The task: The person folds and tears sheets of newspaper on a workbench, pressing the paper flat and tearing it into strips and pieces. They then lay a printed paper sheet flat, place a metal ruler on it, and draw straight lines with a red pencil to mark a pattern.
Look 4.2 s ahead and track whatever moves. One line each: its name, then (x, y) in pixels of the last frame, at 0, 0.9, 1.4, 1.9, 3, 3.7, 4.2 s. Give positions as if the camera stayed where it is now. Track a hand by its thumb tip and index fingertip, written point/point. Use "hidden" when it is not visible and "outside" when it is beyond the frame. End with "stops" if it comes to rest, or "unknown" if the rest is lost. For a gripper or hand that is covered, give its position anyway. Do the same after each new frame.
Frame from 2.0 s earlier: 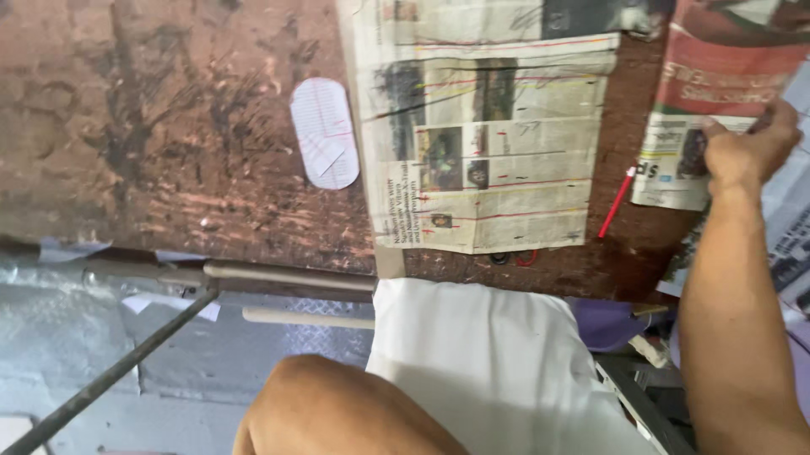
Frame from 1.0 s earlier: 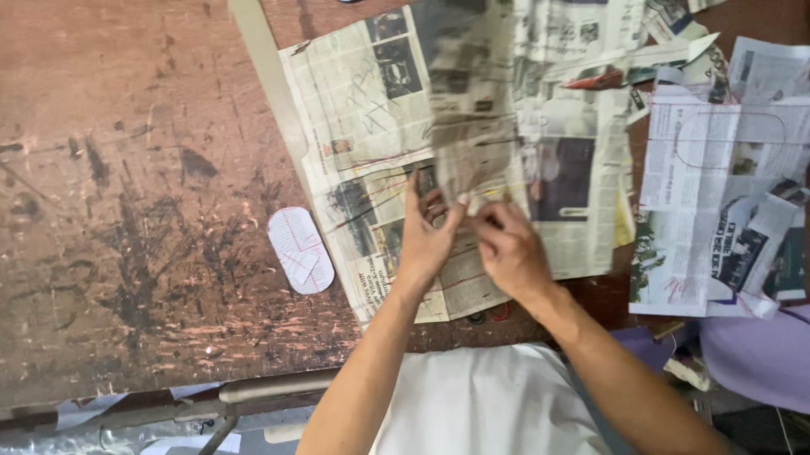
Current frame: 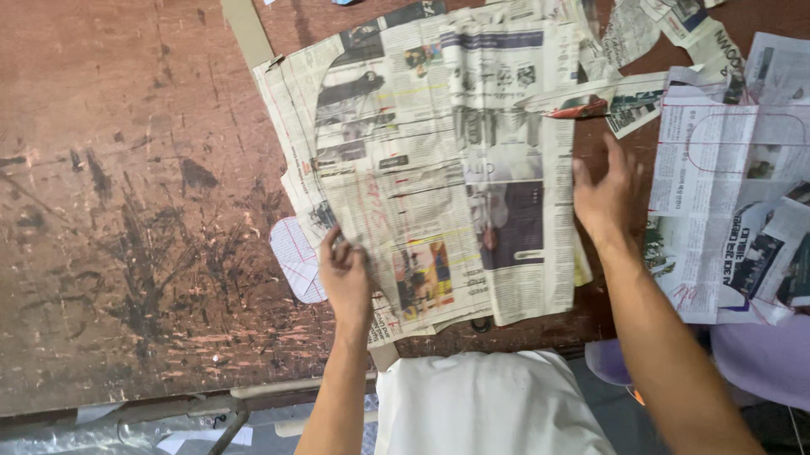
large curved newspaper pattern sheet: (386, 183) (286, 201) stops
long newspaper offcut with headlines: (702, 38) (702, 38) (702, 38) (702, 38) outside outside outside
pointed newspaper strip with red print: (601, 101) (601, 101) (601, 101) (601, 101) (601, 101) (622, 82) (623, 82)
newspaper piece with black patch: hidden (514, 48) (513, 1) outside stops
left hand: (359, 252)/(338, 227) (258, 299)/(224, 284) (490, 73)/(466, 44) (494, 83)/(485, 48) (499, 84)/(486, 40) (547, 173)/(558, 145) (546, 165)/(531, 133)
right hand: (572, 168)/(603, 137) (573, 85)/(590, 65) (519, 86)/(528, 63) (565, 100)/(600, 68) (630, 67)/(626, 50) outside (770, 40)/(769, 15)

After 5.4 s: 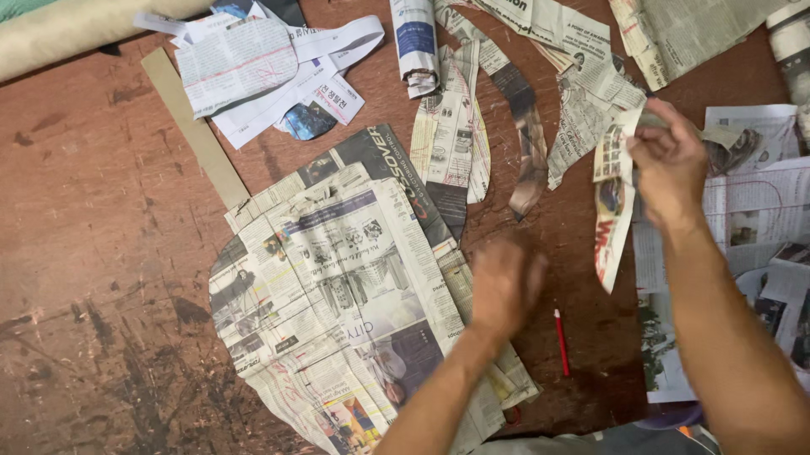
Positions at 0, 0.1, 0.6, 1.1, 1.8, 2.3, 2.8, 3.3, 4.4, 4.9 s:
pointed newspaper strip with red print: (614, 196) (621, 179) (607, 148) stops
newspaper piece with black patch: (452, 152) (452, 152) (477, 158) (460, 198) (496, 116) (513, 108) (513, 126) stops
curved newspaper piece with green patch: (424, 133) (424, 133) (424, 133) (424, 133) (442, 137) (448, 129) (483, 220) (496, 236) (500, 238) (582, 135)
left hand: (539, 266)/(525, 256) (490, 218)/(467, 195) (457, 185)/(441, 172) (447, 163)/(433, 152) (439, 168)/(411, 139) (428, 177)/(416, 166) (481, 243)/(481, 231) (463, 245)/(471, 247) (414, 250)/(398, 224) (431, 272)/(425, 249)
right hand: (628, 146)/(645, 103) (635, 131)/(650, 86) (504, 196)/(505, 169) (498, 235)/(494, 209) (531, 177)/(530, 158) (547, 180)/(551, 160) (510, 237)/(510, 231) (510, 265)/(515, 235) (571, 259)/(571, 241) (660, 71)/(644, 57)

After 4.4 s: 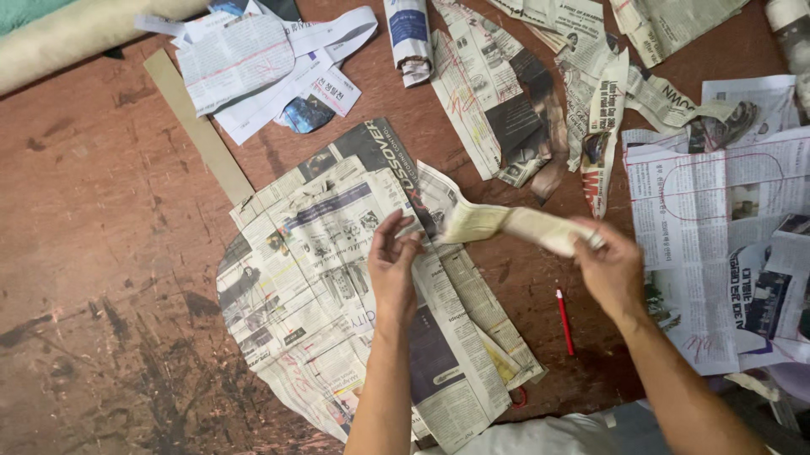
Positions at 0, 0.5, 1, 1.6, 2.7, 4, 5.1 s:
long newspaper offcut with headlines: (601, 57) (601, 57) (601, 57) (601, 57) (601, 57) (601, 57) (633, 16)
curved newspaper piece with green patch: (500, 221) (572, 112) (642, 71) (543, 86) (521, 109) (507, 116) (507, 116)
left hand: (416, 237)/(400, 212) (433, 258)/(426, 237) (443, 269)/(441, 250) (438, 277)/(437, 258) (454, 277)/(456, 263) (447, 286)/(449, 270) (442, 292)/(442, 274)
right hand: (572, 241)/(572, 223) (651, 46)/(634, 32) outside (506, 7)/outside (533, 180)/(567, 143) (565, 165)/(576, 144) (641, 14)/outside

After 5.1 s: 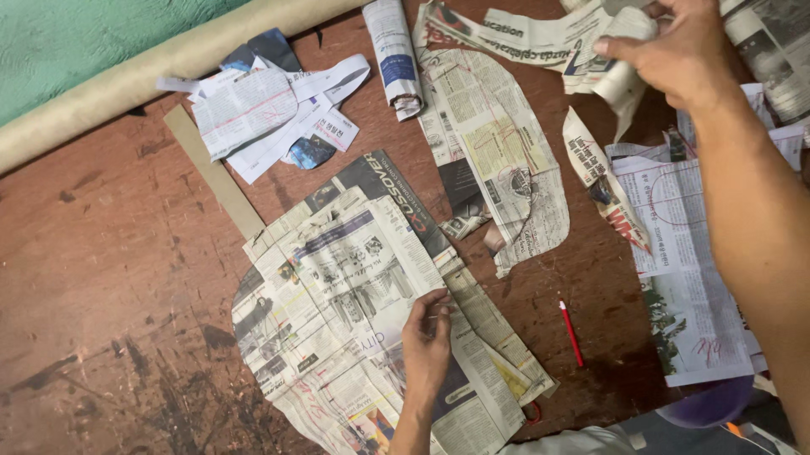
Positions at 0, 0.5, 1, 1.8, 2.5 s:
newspaper piece with dark purple ad: (386, 316) (411, 311) (413, 292) (412, 287) (343, 315)
newspaper sheet with portrait on yellow: hidden hidden hidden (477, 376) (407, 335)
long newspaper offcut with headlines: (589, 51) (535, 179) (542, 253) stops
left hand: (446, 311)/(446, 293) (393, 361)/(388, 342) (449, 388)/(420, 370) (430, 381)/(413, 365) (335, 433)/(341, 412)
right hand: (604, 44)/(625, 4) (592, 191)/(606, 165) (470, 312)/(469, 283) (474, 318)/(472, 296) (490, 297)/(486, 269)

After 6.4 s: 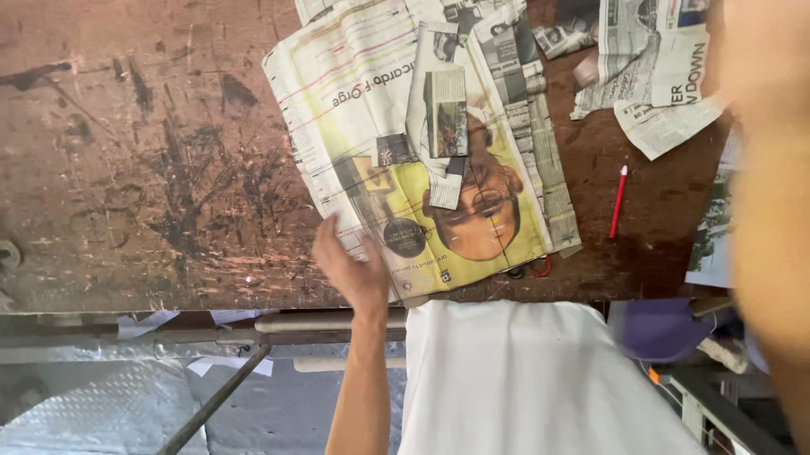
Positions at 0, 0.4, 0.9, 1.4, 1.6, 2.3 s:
newspaper sheet with portrait on yellow: (411, 152) (395, 141) (395, 141) (395, 141) (395, 141) (404, 145)
small folded newspaper strip with photo: (443, 114) (441, 106) (463, 154) (469, 166) (471, 172) (468, 179)
left hand: (367, 232)/(339, 215) (445, 206)/(442, 188) (464, 200)/(461, 182) (463, 210)/(461, 197) (440, 211)/(437, 201) (360, 239)/(338, 231)
right hand: (532, 65)/(541, 15) (458, 152)/(454, 132) (482, 215)/(450, 164) (468, 253)/(456, 164) (468, 248)/(463, 172) (450, 267)/(427, 215)

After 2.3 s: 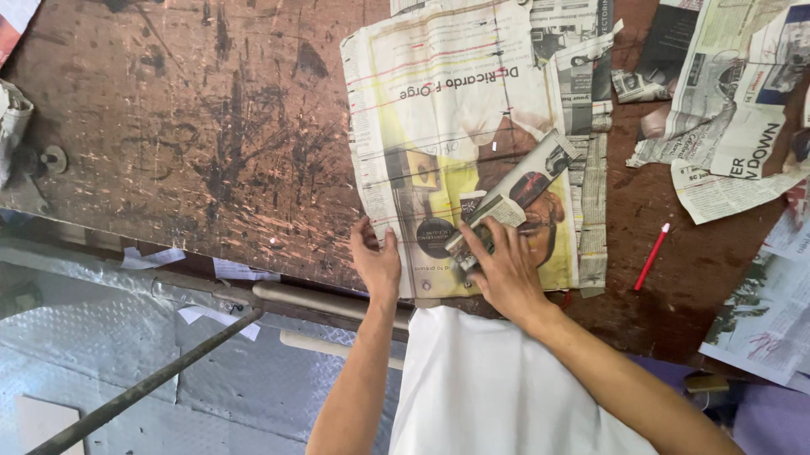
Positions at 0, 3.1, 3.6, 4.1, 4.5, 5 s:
newspaper sheet with portrait on yellow: (456, 152) outside stops
long newspaper offcut with headlines: (749, 145) hidden outside outside outside (769, 128)
left hand: (390, 231)/(370, 218) (525, 207)/(516, 161) (523, 203)/(519, 161) (501, 208)/(501, 172) (506, 217)/(509, 177) (553, 244)/(550, 196)

